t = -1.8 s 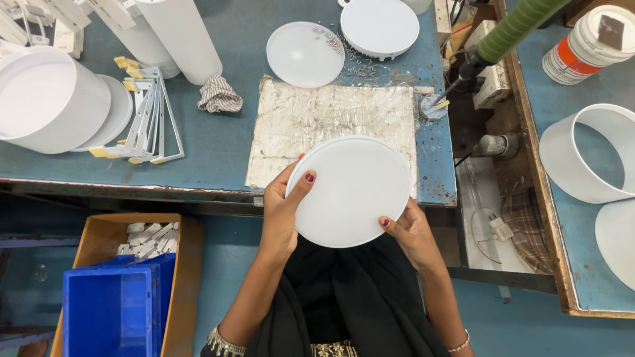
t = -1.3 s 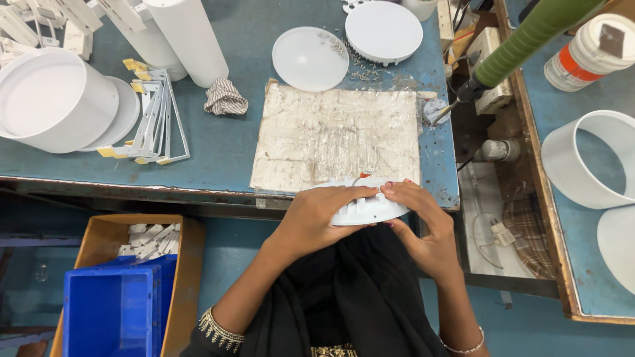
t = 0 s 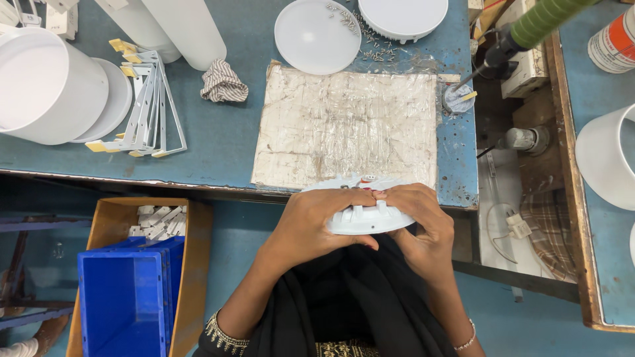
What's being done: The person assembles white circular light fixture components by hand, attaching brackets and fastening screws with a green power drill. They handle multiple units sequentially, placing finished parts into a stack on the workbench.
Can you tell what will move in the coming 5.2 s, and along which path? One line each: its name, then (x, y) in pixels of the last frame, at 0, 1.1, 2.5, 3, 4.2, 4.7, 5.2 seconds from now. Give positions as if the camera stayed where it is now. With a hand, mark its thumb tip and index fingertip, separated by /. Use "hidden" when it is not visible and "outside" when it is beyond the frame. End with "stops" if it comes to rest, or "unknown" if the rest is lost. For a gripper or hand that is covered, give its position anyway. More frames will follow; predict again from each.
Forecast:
round white light fixture with ribbed back: (363, 208) (328, 235) (318, 194) (297, 157) (308, 189) (312, 188) (338, 173)
shallow white dish of screws: (317, 36) (317, 36) (317, 36) (298, 35) (288, 96) stops
left hand: (378, 248)/(373, 198) (327, 260)/(331, 230) (328, 220)/(327, 190) (307, 184)/(307, 155) (319, 213)/(322, 187) (322, 216)/(325, 189) (343, 193)/(348, 164)
right hand: (375, 223)/(384, 199) (356, 263)/(346, 223) (325, 68)/(323, 63) (289, 66)/(289, 62) (325, 60)/(324, 57) (307, 82)/(305, 78) (314, 88)/(306, 85)

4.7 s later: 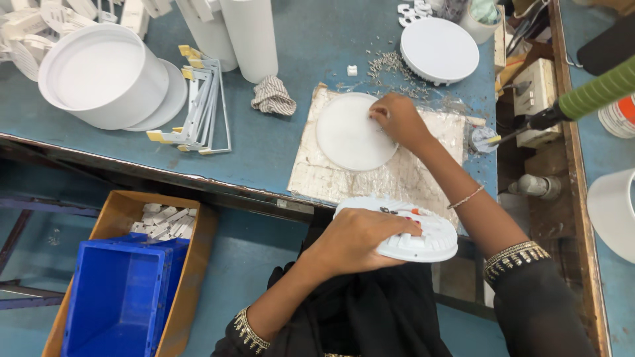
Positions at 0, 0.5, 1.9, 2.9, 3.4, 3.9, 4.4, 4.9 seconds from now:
round white light fixture with ribbed back: (397, 229) (416, 214) (427, 221) (433, 219) (432, 215) stops
green electric screwdriver: (590, 96) (590, 96) (590, 96) (590, 96) (590, 96) (590, 96) (590, 96) outside
left hand: (406, 260)/(414, 233) (419, 236)/(429, 207) (427, 243)/(427, 213) (443, 236)/(436, 206) (444, 229)/(438, 205) (444, 225)/(438, 201) (444, 230)/(440, 205) (439, 230)/(436, 202)
right hand: (374, 115)/(372, 112) (381, 122)/(372, 118) (476, 229)/(465, 223) (454, 224)/(450, 224) (454, 224)/(452, 222) (453, 217)/(455, 215) (457, 221)/(455, 217) outside

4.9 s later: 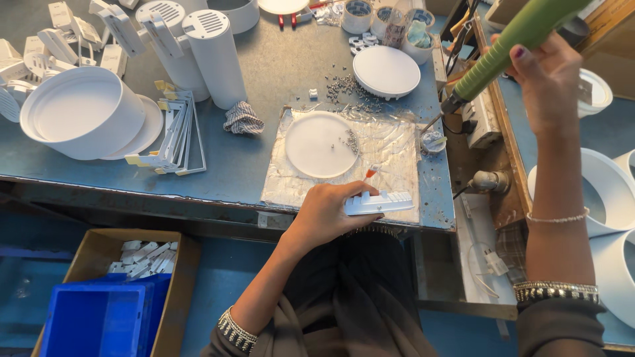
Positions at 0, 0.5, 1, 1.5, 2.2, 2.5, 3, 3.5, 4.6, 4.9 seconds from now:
round white light fixture with ribbed back: (373, 203) (372, 201) (373, 202) (373, 203) (374, 204) (377, 201) (367, 203) (356, 196) (371, 197) (366, 191)
green electric screwdriver: (511, 46) (602, 162) (572, 198) (557, 187) (494, 172) (465, 124) (576, 140) (581, 82) (461, 47) (461, 47)
left hand: (378, 217)/(374, 195) (380, 215)/(375, 193) (381, 216)/(376, 192) (380, 215)/(376, 193) (383, 215)/(377, 196) (386, 214)/(380, 194) (373, 214)/(367, 193) (315, 182)/(323, 171) (332, 197)/(344, 178) (318, 190)/(329, 171)
right hand: (520, 49)/(516, 29) outside/(612, 149) outside/(613, 202) outside/(617, 157) (605, 172)/(573, 151) (584, 145)/(557, 121) outside/(597, 86) (583, 96)/(552, 74) (395, 217)/(397, 184) (396, 208)/(398, 187)

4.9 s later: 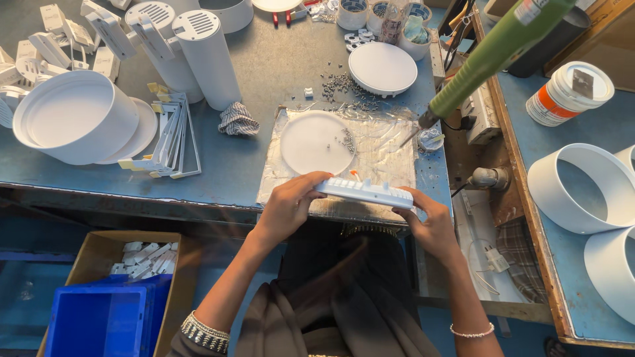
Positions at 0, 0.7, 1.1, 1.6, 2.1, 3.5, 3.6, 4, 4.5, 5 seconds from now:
round white light fixture with ribbed back: (364, 192) (359, 211) (348, 208) (349, 206) (350, 207) (355, 200) (355, 200) (355, 198) (360, 201) (363, 201)
green electric screwdriver: (486, 60) (486, 60) (486, 60) (486, 60) (486, 60) (486, 60) (488, 32) (486, 63) (520, 195) (478, 183)
left hand: (315, 192)/(325, 173) (348, 230)/(365, 199) (346, 226)/(356, 201) (354, 226)/(355, 198) (360, 223)/(358, 196) (369, 214)/(367, 190) (371, 214)/(367, 190) (371, 211)/(367, 187) (377, 212)/(371, 189) (378, 214)/(374, 191)
right hand: (395, 209)/(396, 188) (397, 215)/(386, 193) (362, 143)/(355, 136) (335, 136)/(334, 132) (371, 219)/(368, 216) (523, 36)/(568, 20) (508, 18)/outside (556, 71)/(514, 54) (617, 180)/(587, 188) outside/(571, 116)

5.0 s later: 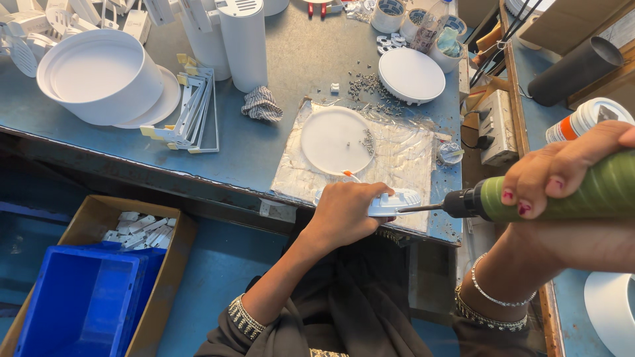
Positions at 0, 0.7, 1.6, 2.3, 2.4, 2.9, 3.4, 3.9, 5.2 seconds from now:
round white light fixture with ribbed back: (377, 202) (376, 203) (375, 202) (376, 203) (374, 199) (361, 201) (339, 239) (373, 232) (360, 186)
shallow white dish of screws: (337, 142) (337, 142) (337, 142) (337, 142) (337, 142) (337, 142) (337, 142) (337, 142) (330, 115)
green electric screwdriver: (556, 190) (547, 174) (536, 172) (539, 184) (543, 169) outside (613, 193) (602, 186) (625, 183)
left hand: (390, 218)/(389, 194) (388, 219)/(393, 197) (386, 216)/(393, 195) (385, 219)/(391, 194) (387, 214)/(388, 190) (373, 219)/(371, 194) (330, 268)/(350, 259) (356, 247)/(367, 237) (331, 183)/(356, 168)
right hand: outside/(614, 145) outside/(590, 144) outside/(587, 144) outside/(577, 163) outside/(577, 161) outside/(581, 147) outside/(565, 148) (625, 187)/(548, 172) (632, 220)/(547, 188)

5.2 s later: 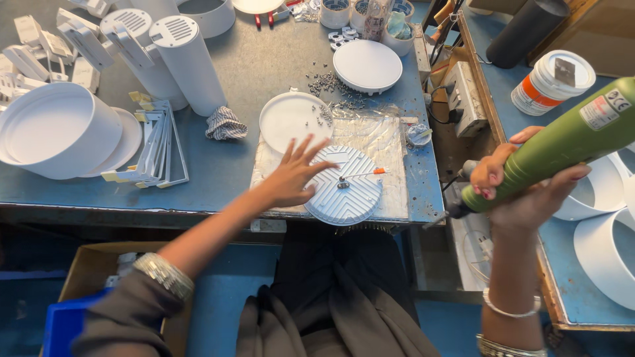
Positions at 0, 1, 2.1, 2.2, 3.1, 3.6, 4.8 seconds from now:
green electric screwdriver: (551, 151) (430, 88) (418, 99) (420, 100) (422, 94) (428, 96) (405, 98)
left hand: (313, 188)/(335, 168) (325, 179)/(325, 165) (340, 190)/(338, 178) (346, 195)/(342, 186) unknown
right hand: (600, 170)/(517, 153) (445, 100)/(400, 102) (371, 122)/(381, 121) (372, 120)/(384, 112) (374, 117)/(385, 103) (377, 122)/(389, 113) (360, 129)/(370, 113)

